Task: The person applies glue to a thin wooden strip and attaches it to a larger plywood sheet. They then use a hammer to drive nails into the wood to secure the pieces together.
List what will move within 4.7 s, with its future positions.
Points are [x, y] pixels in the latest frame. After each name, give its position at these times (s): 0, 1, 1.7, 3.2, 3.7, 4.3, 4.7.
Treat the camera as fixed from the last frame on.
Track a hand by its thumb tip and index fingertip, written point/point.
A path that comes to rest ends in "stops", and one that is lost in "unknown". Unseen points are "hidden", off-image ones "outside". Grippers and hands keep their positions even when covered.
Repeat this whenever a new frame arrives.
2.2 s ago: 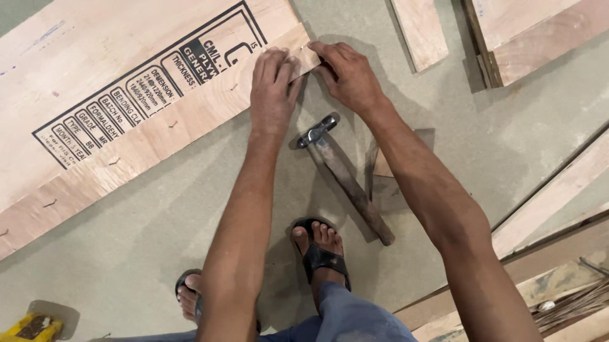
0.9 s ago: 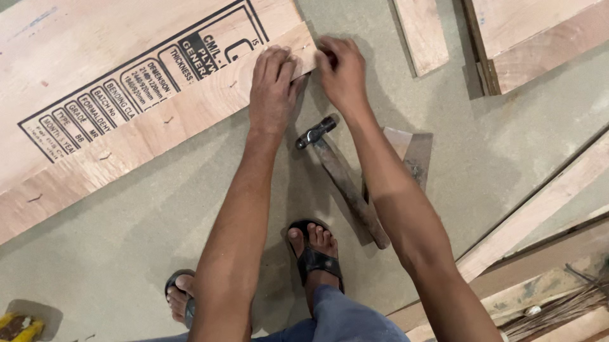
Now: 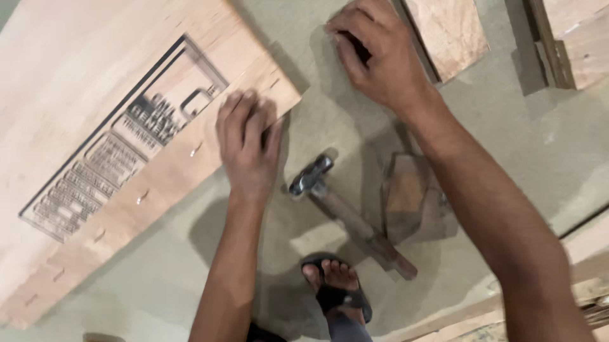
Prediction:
ball-peen hammer: [347, 215] [347, 215] [347, 215] [347, 215] [347, 215] [347, 215] [362, 200]
thin wooden strip with nails: [152, 190] [156, 201] [150, 189] [148, 200] [147, 199] [154, 191] [136, 205]
left hand: [279, 121]/[265, 105] [277, 131]/[260, 118] [288, 107]/[274, 98] [293, 99]/[275, 76] [294, 98]/[275, 77] [297, 94]/[280, 74] [292, 99]/[278, 81]
right hand: [338, 33]/[333, 28] [352, 41]/[343, 28] [289, 71]/[287, 53] [292, 65]/[300, 56] [287, 68]/[294, 59] [322, 129]/[337, 103] [359, 195]/[369, 161]

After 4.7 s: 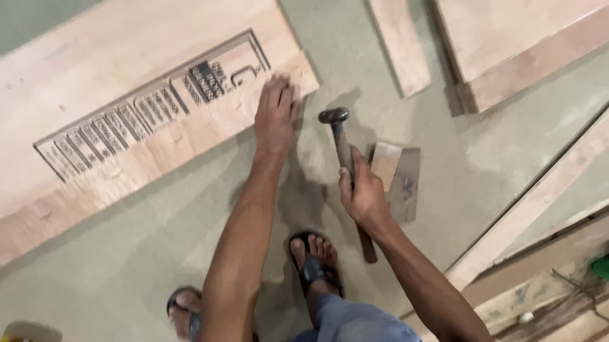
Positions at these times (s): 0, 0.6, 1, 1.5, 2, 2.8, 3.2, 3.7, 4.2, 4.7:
ball-peen hammer: [347, 171] [364, 134] [442, 135] [490, 162] [422, 113] [426, 116] [374, 155] [349, 126] [334, 125] [328, 116]
thin wooden strip with nails: [152, 160] [150, 161] [149, 160] [149, 157] [158, 154] [175, 141] [174, 143] [141, 166] stops
left hand: [299, 101]/[293, 85] [299, 101]/[292, 87] [301, 99]/[293, 86] [299, 99]/[293, 84] [301, 102]/[291, 78] [309, 101]/[287, 72] [312, 94]/[285, 64] [287, 133]/[280, 100] [284, 138]/[283, 112] [285, 135]/[287, 112]
right hand: [345, 167]/[354, 142] [357, 159]/[370, 142] [387, 169]/[391, 162] [385, 181]/[388, 172] [402, 132]/[430, 106] [387, 145]/[374, 136] [378, 169]/[386, 148] [342, 140]/[350, 139] [328, 136]/[340, 131] [324, 139]/[335, 133]

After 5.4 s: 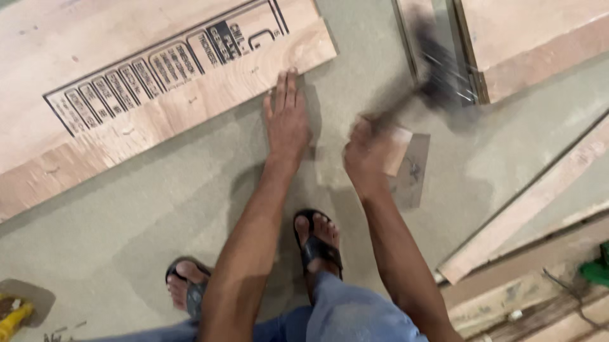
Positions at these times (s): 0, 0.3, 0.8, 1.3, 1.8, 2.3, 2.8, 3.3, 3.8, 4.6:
ball-peen hammer: [404, 103] [352, 85] [366, 82] [367, 74] [369, 74] [368, 78] [356, 76] [214, 142] [196, 138] [275, 163]
thin wooden strip with nails: [162, 119] [162, 119] [175, 114] [175, 115] [175, 114] [139, 127] stops
left hand: [297, 112]/[299, 93] [300, 106]/[298, 86] [322, 83]/[315, 37] [324, 70]/[308, 40] [282, 81]/[295, 52] [252, 115]/[220, 86] [174, 145]/[127, 120] [177, 135]/[131, 112] [173, 138]/[134, 117] [178, 134]/[133, 114]
right hand: [352, 119]/[360, 120] [345, 103]/[355, 104] [349, 111]/[374, 90] [348, 97]/[375, 72] [323, 50]/[338, 6] [351, 96]/[383, 76] [342, 105]/[345, 93] [228, 159]/[239, 154] [216, 163]/[215, 140] [211, 183]/[210, 172]

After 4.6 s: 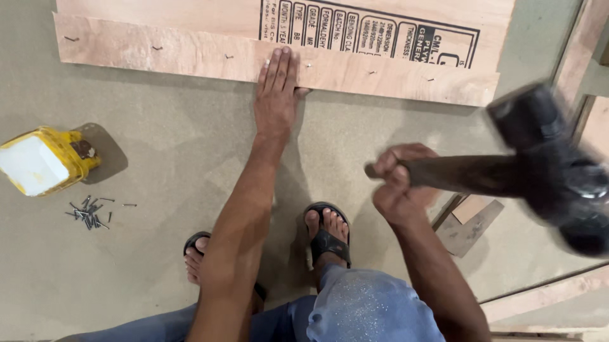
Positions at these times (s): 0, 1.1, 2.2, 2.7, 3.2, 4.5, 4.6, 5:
ball-peen hammer: [495, 176] [373, 97] [303, 30] [182, 40] [204, 72] [159, 50] [163, 68] [134, 21]
left hand: [309, 91]/[293, 54] [265, 119]/[253, 93] unknown
right hand: [386, 156]/[384, 147] [354, 138]/[361, 134] [320, 72]/[332, 64] [222, 77]/[232, 62] [227, 115]/[237, 104] [165, 98]/[171, 83] [164, 104]/[163, 90] [162, 81]/[178, 75]

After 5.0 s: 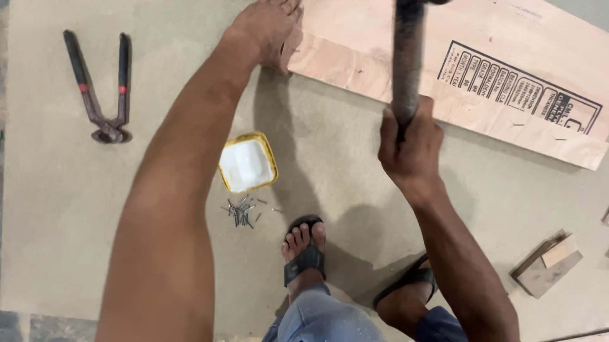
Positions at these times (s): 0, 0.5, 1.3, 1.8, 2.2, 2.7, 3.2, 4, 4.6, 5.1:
ball-peen hammer: [406, 66] [426, 99] [393, 119] [362, 117] [376, 87] [374, 79] [391, 113] [367, 176] stops
plywood sheet with printed label: [457, 62] [457, 62] [457, 62] [457, 62] [457, 62] [457, 62] [457, 62] [446, 72] [469, 59] [489, 27]
thin wooden strip with nails: [447, 106] [447, 106] [447, 106] [447, 106] [447, 106] [447, 106] [447, 106] [440, 109] [440, 93] outside
left hand: [281, 71]/[299, 11] [346, 87]/[369, 50] [277, 79]/[300, 8] [276, 92]/[288, 43] [281, 87]/[287, 49] [277, 79]/[278, 54] [288, 68]/[282, 49] [280, 66]/[277, 60] [301, 100]/[313, 57] [357, 17]/outside
right hand: [388, 113]/[403, 110] [400, 138]/[408, 139] [389, 150]/[392, 144] [376, 141]/[389, 128] [381, 139]/[393, 129] [374, 118]/[385, 111] [384, 141]/[389, 145] [363, 143]/[385, 100] [451, 131]/[448, 75] [500, 9]/outside

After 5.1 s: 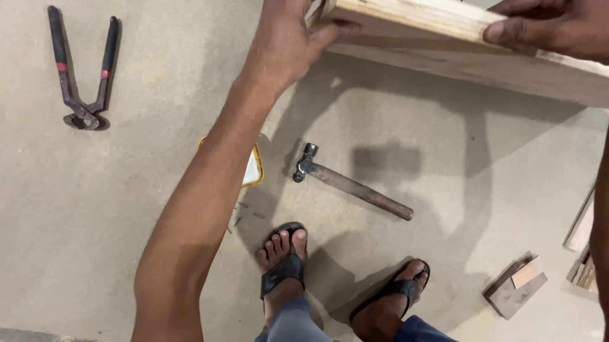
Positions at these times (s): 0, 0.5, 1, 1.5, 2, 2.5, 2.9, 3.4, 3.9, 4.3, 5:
ball-peen hammer: [350, 187] [350, 187] [350, 187] [350, 187] [369, 167] [341, 122] [339, 100] [353, 99] [346, 111] [333, 178] [398, 217]
plywood sheet with printed label: [466, 57] [444, 44] [453, 87] [437, 108] stops
thin wooden strip with nails: [466, 19] [463, 5] [440, 116] [432, 142] [424, 141] stops
yellow glue container: [249, 166] [249, 166] [249, 166] [249, 166] [249, 166] [249, 166] [249, 166] [249, 166] [249, 166] [249, 166] [507, 208]
left hand: [353, 28]/outside outside [301, 92]/[313, 52] [291, 74]/[297, 60] [305, 139]/[307, 101] [322, 136]/[322, 105] [323, 137]/[323, 107] [321, 136]/[324, 105] [326, 150]/[324, 119] [187, 166]/[189, 156] [497, 163]/[482, 180]
right hand: [479, 36]/[475, 26] [493, 17]/[515, 26] [414, 134]/[412, 80] [362, 142]/[384, 106] [373, 179]/[378, 179] [341, 156]/[351, 148] [340, 141]/[351, 139] [345, 148]/[355, 143] [351, 156]/[363, 152] [355, 190]/[370, 168] [497, 260]/[546, 268]

